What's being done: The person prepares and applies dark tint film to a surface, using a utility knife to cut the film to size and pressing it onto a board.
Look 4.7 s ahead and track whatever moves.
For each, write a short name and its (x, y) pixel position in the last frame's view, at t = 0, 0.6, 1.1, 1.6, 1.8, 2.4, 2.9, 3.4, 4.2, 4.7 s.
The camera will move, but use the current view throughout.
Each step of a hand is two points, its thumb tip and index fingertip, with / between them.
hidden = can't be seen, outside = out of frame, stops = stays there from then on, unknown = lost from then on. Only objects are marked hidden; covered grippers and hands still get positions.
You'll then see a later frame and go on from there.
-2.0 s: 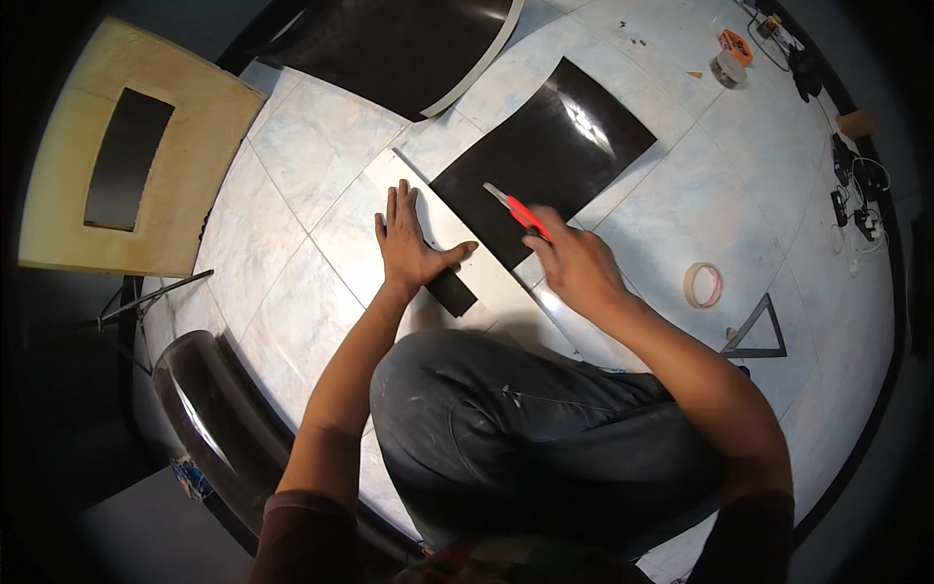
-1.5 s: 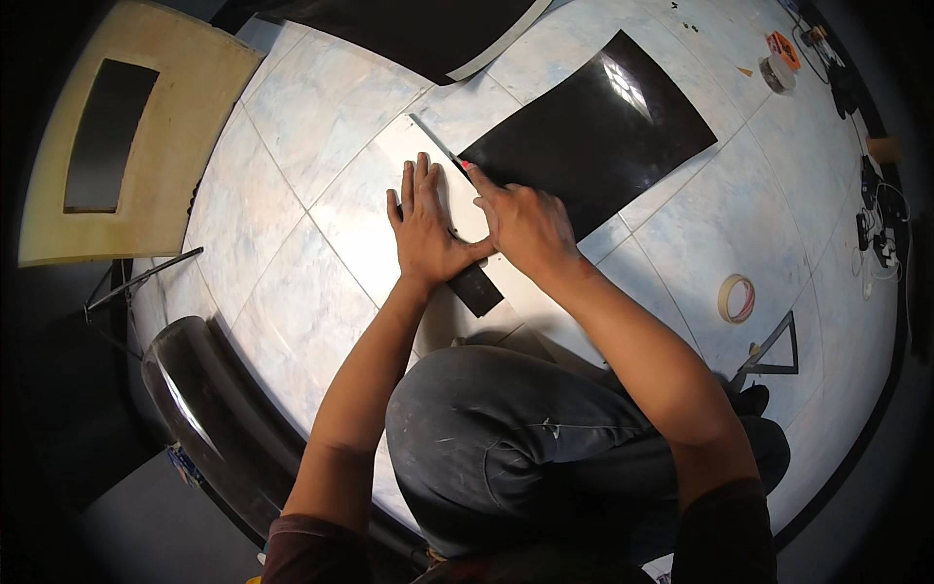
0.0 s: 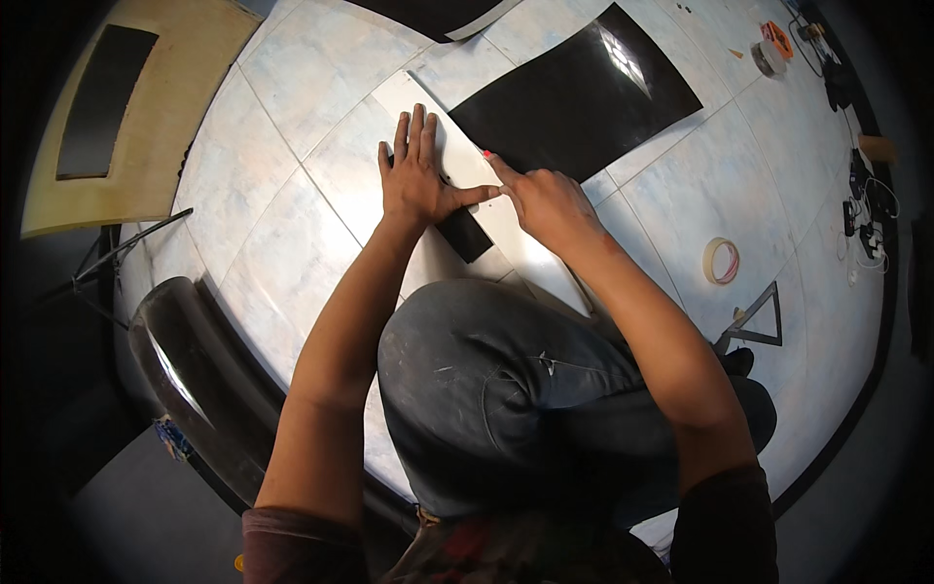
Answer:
red utility knife: (487, 155) (532, 213) (563, 252) (492, 136) (455, 124) (455, 124) (470, 137) (494, 169) (565, 260) (647, 215)
right hand: (509, 193)/(494, 157) (563, 253)/(544, 210) (585, 287)/(571, 247) (509, 175)/(499, 138) (478, 159)/(468, 125) (478, 157)/(467, 125) (498, 179)/(480, 141) (521, 205)/(502, 167) (591, 297)/(575, 257) (644, 221)/(649, 247)

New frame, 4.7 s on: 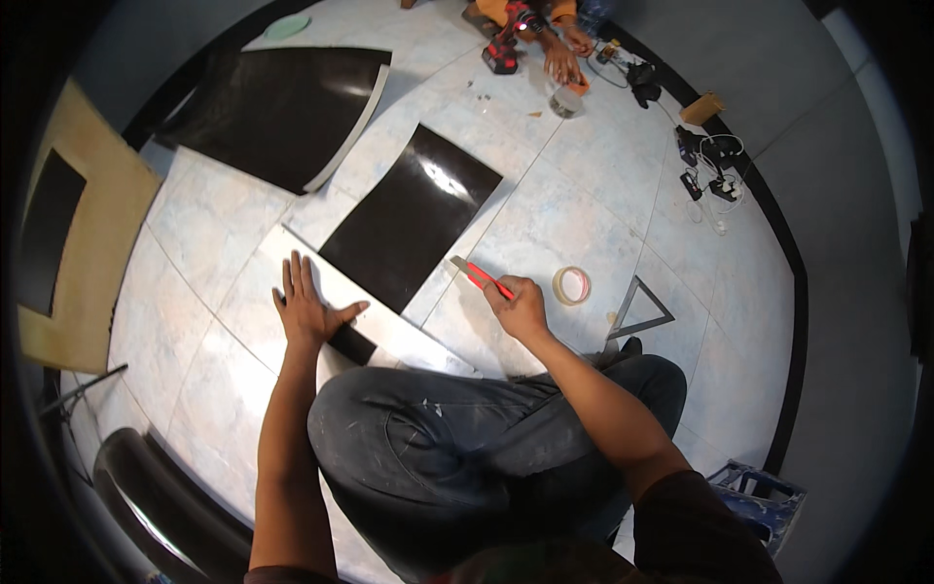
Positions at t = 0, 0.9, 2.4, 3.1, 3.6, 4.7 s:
red utility knife: (480, 277) (545, 279) stops
dark rectangular tint film sheet: (413, 216) (417, 213) (644, 253) (622, 299) hidden (654, 358)
dark film strip with masking tape: (347, 342) (340, 327) (570, 417) (575, 387) (584, 407) (594, 422)
left hand: (364, 308)/(298, 260) (347, 292)/(273, 269) (471, 355)/(474, 267) (572, 401)/(447, 233) (535, 381)/(514, 371) (437, 370)/(454, 348)
right hand: (482, 283)/(497, 302) (439, 218)/(479, 225) (707, 255)/(700, 243) (590, 345)/(582, 310) (662, 326)/(652, 294) (672, 400)/(670, 387)

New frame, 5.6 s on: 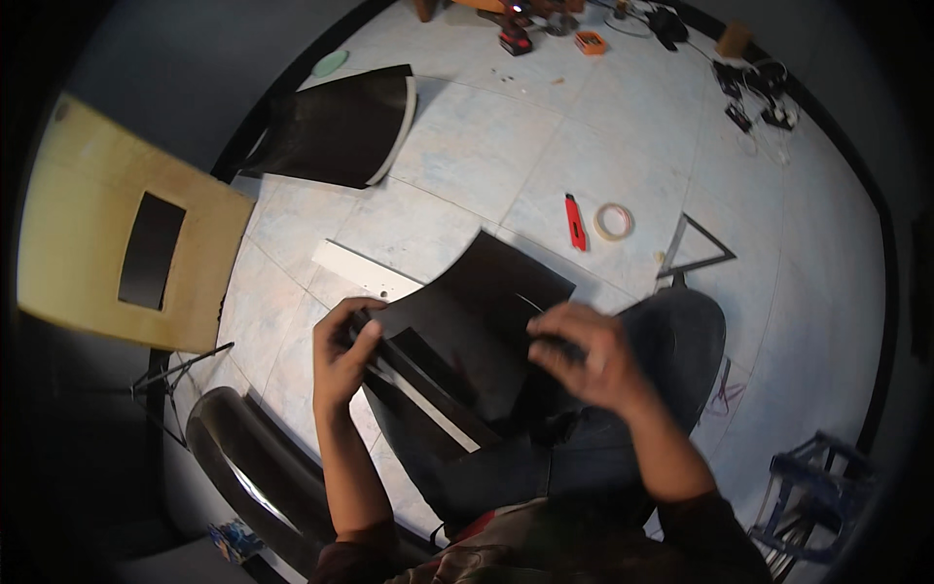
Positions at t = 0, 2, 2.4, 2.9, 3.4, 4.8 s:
red utility knife: (575, 222) (578, 244) (589, 280) (564, 282) stops
dark rectangular tint film sheet: (482, 314) (523, 240) (536, 226) (528, 226) stops
dark film strip with masking tape: (426, 401) (533, 319) (551, 317) stops
left hand: (383, 326)/(380, 310) (527, 291)/(515, 276) (534, 303)/(523, 275) (534, 307)/(523, 282) (538, 306)/(526, 281) (539, 298)/(528, 280)
right hand: (526, 355)/(538, 329) (595, 270)/(579, 239) (636, 315)/(602, 262) (612, 324)/(575, 270) (615, 328)/(575, 270) (610, 332)/(570, 274)

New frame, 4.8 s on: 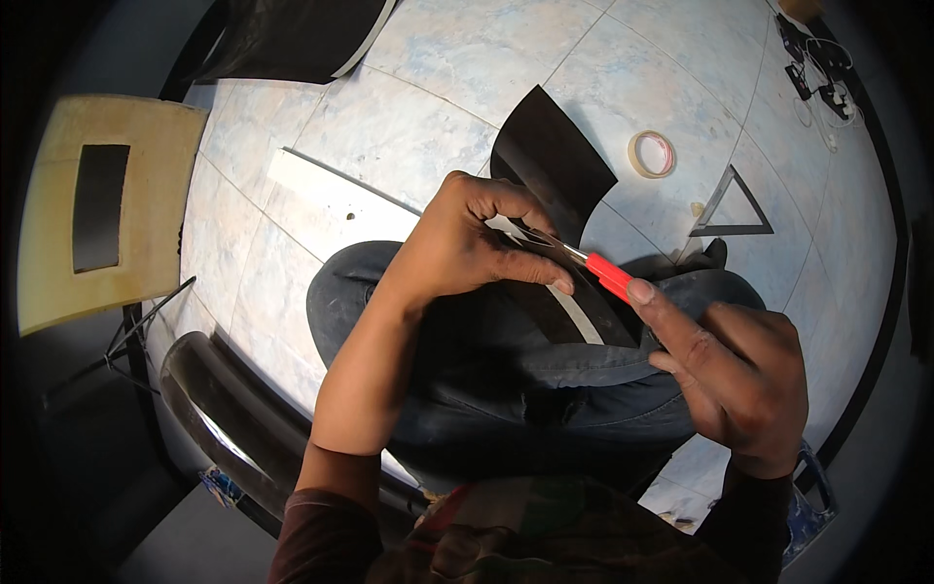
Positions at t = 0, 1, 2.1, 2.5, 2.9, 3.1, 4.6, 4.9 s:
red utility knife: (613, 277) (620, 278) (634, 304) (641, 315) (646, 322) (649, 324) (671, 366) (672, 369)
dark rectangular tint film sheet: (552, 164) (549, 164) (556, 168) (563, 178) (574, 185) (576, 187) (597, 209) (597, 207)
dark film strip with masking tape: (569, 307) (570, 306) (568, 307) (559, 301) (552, 300) (549, 298) (528, 297) (526, 296)
left hand: (565, 279)/(552, 247) (562, 287)/(548, 246) (557, 290)/(542, 245) (546, 295)/(534, 236) (543, 286)/(537, 237) (540, 288)/(534, 238) (536, 277)/(514, 233) (535, 276)/(515, 231)
right hand: (662, 366)/(637, 290) (669, 358)/(644, 292) (683, 378)/(656, 324) (682, 384)/(655, 331) (678, 380)/(659, 340) (686, 377)/(658, 338) (692, 403)/(666, 372) (696, 411)/(670, 376)

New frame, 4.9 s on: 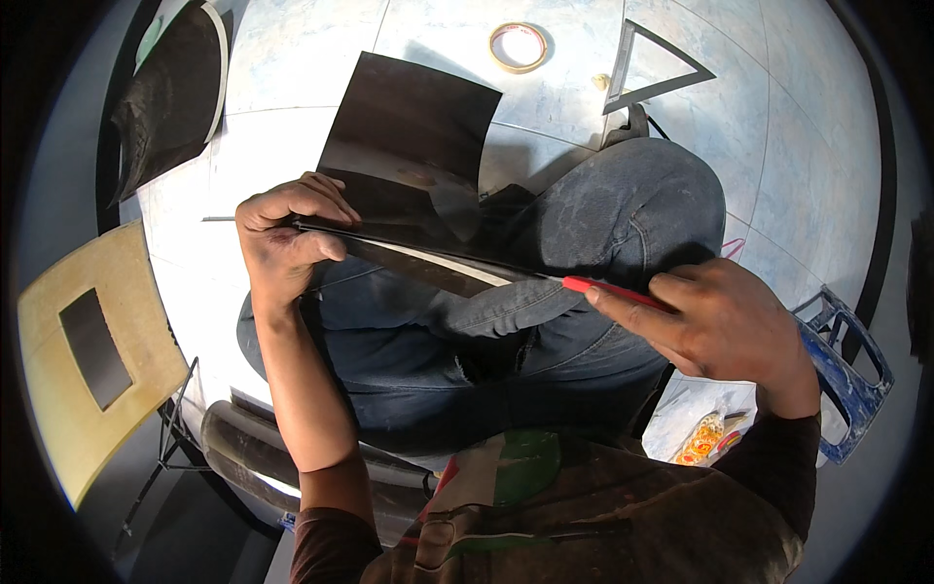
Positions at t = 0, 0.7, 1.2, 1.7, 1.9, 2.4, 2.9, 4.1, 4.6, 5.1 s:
red utility knife: (601, 289) (637, 20) outside (573, 9) (573, 9) (573, 9) (573, 9) (573, 9) hidden hidden
dark rectangular tint film sheet: (409, 149) (374, 141) (346, 140) (351, 213) (334, 227) outside (175, 96) hidden hidden (146, 450)
dark film strip with masking tape: (426, 258) (417, 252) (427, 245) (347, 306) (297, 333) (346, 276) (436, 186) (436, 186) hidden hidden
left hand: (354, 260)/(339, 219) (370, 224)/(352, 213) (367, 186)/(355, 209) (174, 250)/(206, 256) (160, 267)/(185, 268) (263, 70)/(261, 45) (155, 233)/(186, 182) (356, 373)/(333, 378) (356, 357)/(327, 364) (411, 357)/(392, 349)
right hand: (658, 329)/(599, 299) (637, 24)/(637, 31) (590, 20)/outside (416, 130)/(452, 93) (431, 107)/(436, 99) unknown

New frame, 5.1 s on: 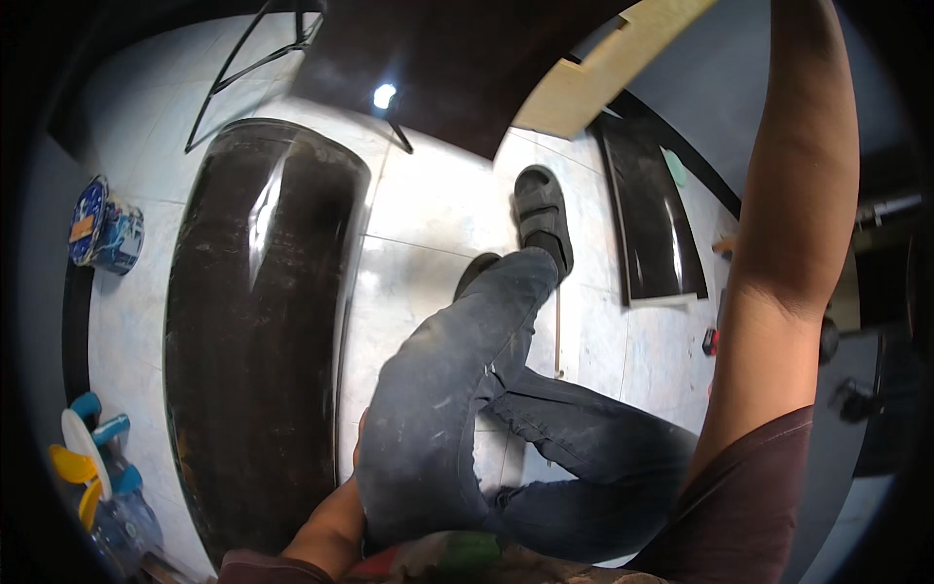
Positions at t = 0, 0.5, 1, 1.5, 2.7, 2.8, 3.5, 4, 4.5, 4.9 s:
dark rectangular tint film sheet: (452, 58) (600, 44) (562, 5) (535, 50) (502, 24) stops
left hand: (410, 439)/(399, 411) (395, 419)/(385, 401) (396, 412)/(387, 399) (355, 196)/(330, 179) (409, 33)/(402, 39) (410, 34)/(403, 40) (411, 37)/(406, 42) (415, 34)/(410, 38) (412, 28)/(406, 34) (408, 24)/(403, 31)
right hand: outside (693, 19)/(682, 10) outside (615, 75)/(608, 68) (575, 44)/(572, 46) (576, 44)/(574, 45) (583, 46)/(580, 47) (586, 42)/(583, 42) (580, 38)/(579, 41) (578, 37)/(580, 41)

